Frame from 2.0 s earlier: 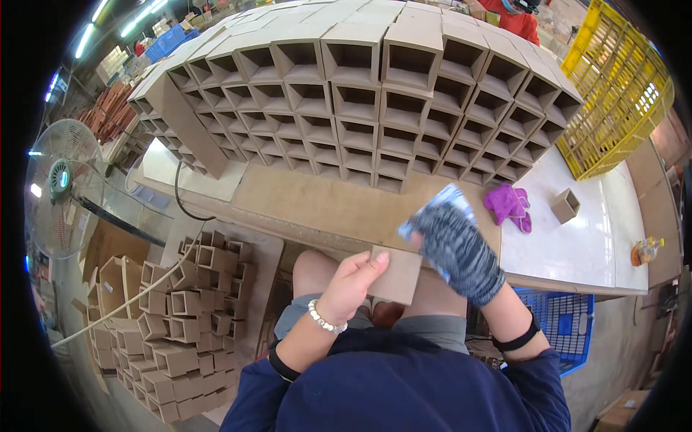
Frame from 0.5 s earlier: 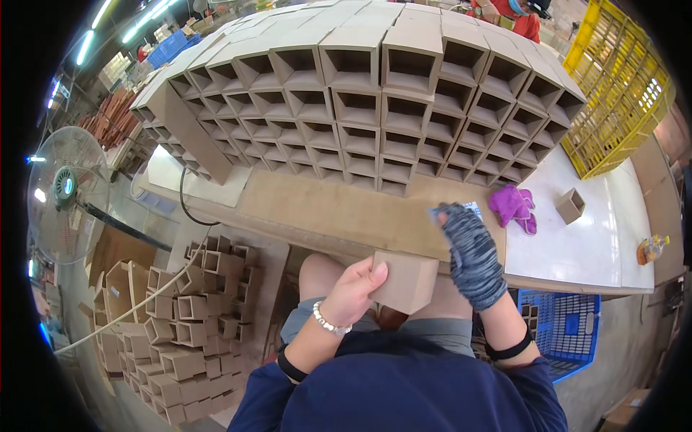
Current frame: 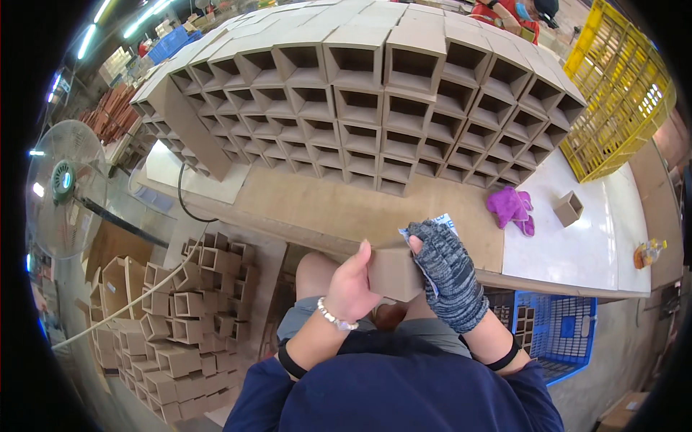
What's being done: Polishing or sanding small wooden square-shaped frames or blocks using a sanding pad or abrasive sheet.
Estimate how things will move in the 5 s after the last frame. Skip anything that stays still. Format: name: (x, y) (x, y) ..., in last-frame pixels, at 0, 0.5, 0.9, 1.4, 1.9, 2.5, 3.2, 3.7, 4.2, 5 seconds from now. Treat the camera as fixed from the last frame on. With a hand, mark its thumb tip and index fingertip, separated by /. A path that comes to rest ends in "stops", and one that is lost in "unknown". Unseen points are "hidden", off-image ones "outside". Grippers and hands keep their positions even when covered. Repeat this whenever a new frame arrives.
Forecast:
sandpaper sheet with blue-white backing: (435, 229) (419, 250) (419, 247) (452, 220) (414, 258) (466, 211) (447, 216) (459, 212) (427, 236) (472, 235)
small square wooden box: (395, 272) (385, 285) (384, 284) (398, 277) (382, 271) (398, 281) (393, 269) (394, 265) (383, 268) (375, 255)
left hand: (374, 249)/(405, 240) (377, 255)/(401, 255) (375, 258)/(396, 255) (374, 261)/(396, 250) (364, 263)/(391, 252) (370, 275)/(393, 254) (383, 298)/(387, 257) (383, 293)/(383, 256) (379, 294)/(381, 256) (333, 260)/(359, 237)
right hand: (422, 263)/(407, 238) (418, 279)/(401, 255) (413, 286)/(400, 259) (429, 252)/(419, 227) (417, 285)/(397, 265) (446, 244)/(432, 215) (434, 248)/(425, 223) (437, 247)/(431, 219) (419, 274)/(408, 246) (472, 257)/(470, 226)

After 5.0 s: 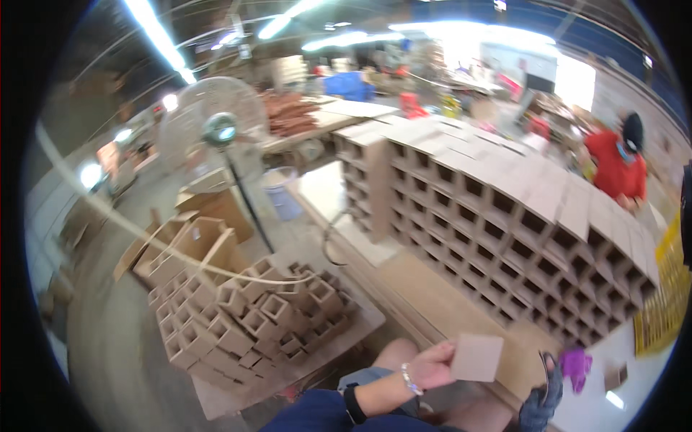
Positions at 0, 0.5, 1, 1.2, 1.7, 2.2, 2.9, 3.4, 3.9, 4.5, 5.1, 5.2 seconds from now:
sandpaper sheet with blue-white backing: (544, 367) (536, 347) (524, 368) (519, 376) (504, 397) (493, 398) hidden hidden hidden (504, 379) (517, 372) (515, 367)
small square wooden box: (477, 357) (482, 392) (476, 360) (499, 378) (527, 364) (520, 369) (616, 400) (616, 389) (614, 381) stops
left hand: (446, 349)/(471, 341) (483, 369)/(500, 373) (479, 377)/(477, 371) (499, 377)/(497, 374) (497, 386)/(506, 325) (482, 392)/(502, 338) (468, 361)/(475, 343) (438, 355)/(440, 350) (416, 345)/(418, 337) (210, 294)/(200, 287) (161, 275)/(161, 261) (163, 280)/(162, 266)
right hand: (536, 383)/(545, 361) (526, 363)/(531, 342) (517, 395)/(510, 385) (501, 396)/(500, 387) (507, 399)/(510, 393) (498, 408)/(501, 395) (604, 411)/(606, 406) (611, 400)/(621, 385) (603, 399)/(609, 380) (513, 386)/(509, 372) (515, 387)/(520, 373) (512, 386)/(518, 372)

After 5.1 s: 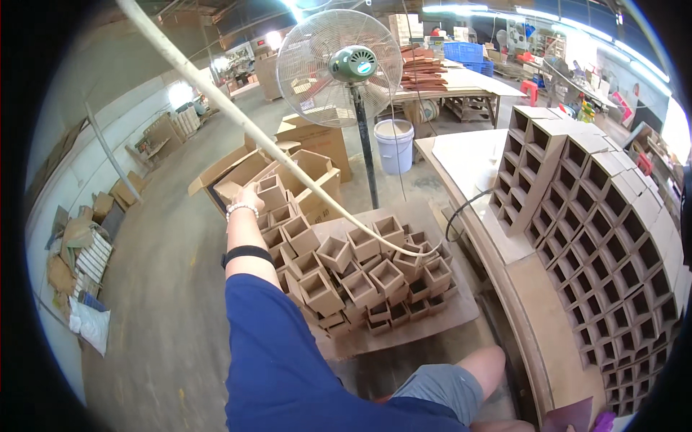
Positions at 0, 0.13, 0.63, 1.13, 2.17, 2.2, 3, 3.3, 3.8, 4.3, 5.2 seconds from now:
sandpaper sheet with blue-white backing: (569, 417) (570, 411) (573, 389) (563, 405) outside outside (567, 412) (570, 415) (582, 420) (560, 422) (564, 417)
small square wooden box: (250, 195) (248, 197) (227, 180) (350, 319) (566, 349) (574, 353) (557, 396) (549, 400) (555, 400) stops
small square wooden box: (271, 192) (268, 193) (251, 168) (392, 332) (556, 327) (564, 331) stops
left hand: (254, 202)/(257, 186) (254, 207)/(257, 192) (249, 185)/(243, 180) (362, 344)/(360, 327) (555, 362)/(553, 361) (561, 369)/(558, 366) (555, 416)/(551, 412) (546, 421)/(541, 416) (547, 418)/(541, 415) (543, 422)/(542, 420) (549, 416)/(542, 413)
right hand: (561, 431)/(568, 419) (560, 429)/(567, 417) (561, 411)/(570, 399) (561, 415)/(573, 398) outside outside (554, 414)/(566, 400) (556, 416)/(571, 400) (566, 413)/(578, 398) (544, 428)/(557, 410) (551, 421)/(562, 404)

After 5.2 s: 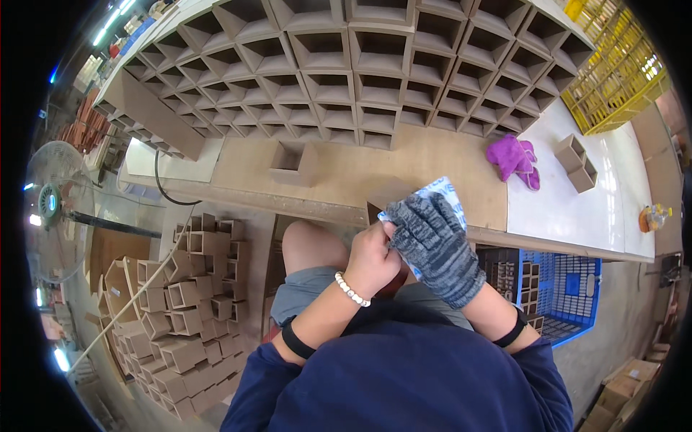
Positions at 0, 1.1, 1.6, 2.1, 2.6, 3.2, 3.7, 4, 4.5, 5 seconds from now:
sandpaper sheet with blue-white backing: (426, 214) (448, 192) (449, 188) (441, 198) (471, 191) (450, 198) (478, 148) (428, 165) (474, 169) (430, 188)
small square wooden box: (389, 205) (385, 214) (389, 205) (388, 208) (395, 207) (396, 207) (376, 184) (386, 180) (289, 138) (382, 205)
left hand: (405, 231)/(391, 239) (384, 217)/(384, 205) (401, 236)/(394, 226) (401, 242)/(394, 235) (402, 241)/(397, 233) (401, 241)/(395, 238) (384, 208)/(384, 189) (386, 207)/(390, 194) (278, 168)/(278, 129) (391, 235)/(386, 231)
right hand: (416, 232)/(401, 209) (459, 210)/(447, 167) (418, 208)/(411, 181) (421, 219)/(409, 194) (447, 209)/(439, 184) (434, 209)/(431, 183) (482, 169)/(465, 119) (434, 186)/(413, 147) (482, 185)/(474, 149) (414, 210)/(402, 194)

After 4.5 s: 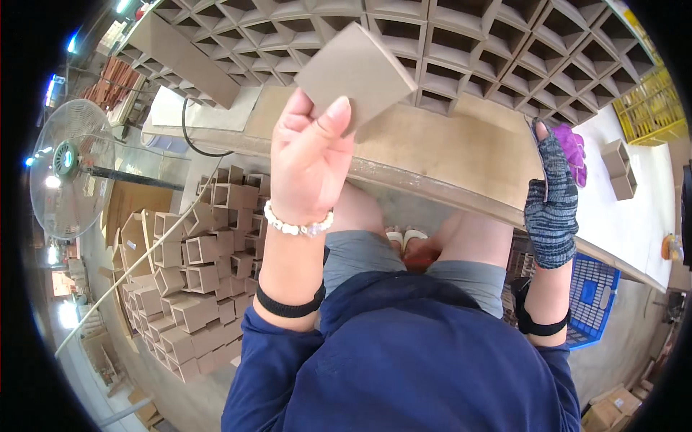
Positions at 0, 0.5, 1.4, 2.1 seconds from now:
sandpaper sheet with blue-white backing: (537, 151) (489, 162) (514, 157) (528, 162)
small square wooden box: (355, 79) (436, 173) (435, 177) (440, 191)
left hand: (339, 111)/(340, 68) (441, 206)/(436, 202) (436, 199)/(437, 173) (427, 188)/(434, 179)
right hand: (543, 170)/(541, 131) (469, 184)/(459, 164) (490, 169)/(487, 142) (521, 181)/(546, 137)

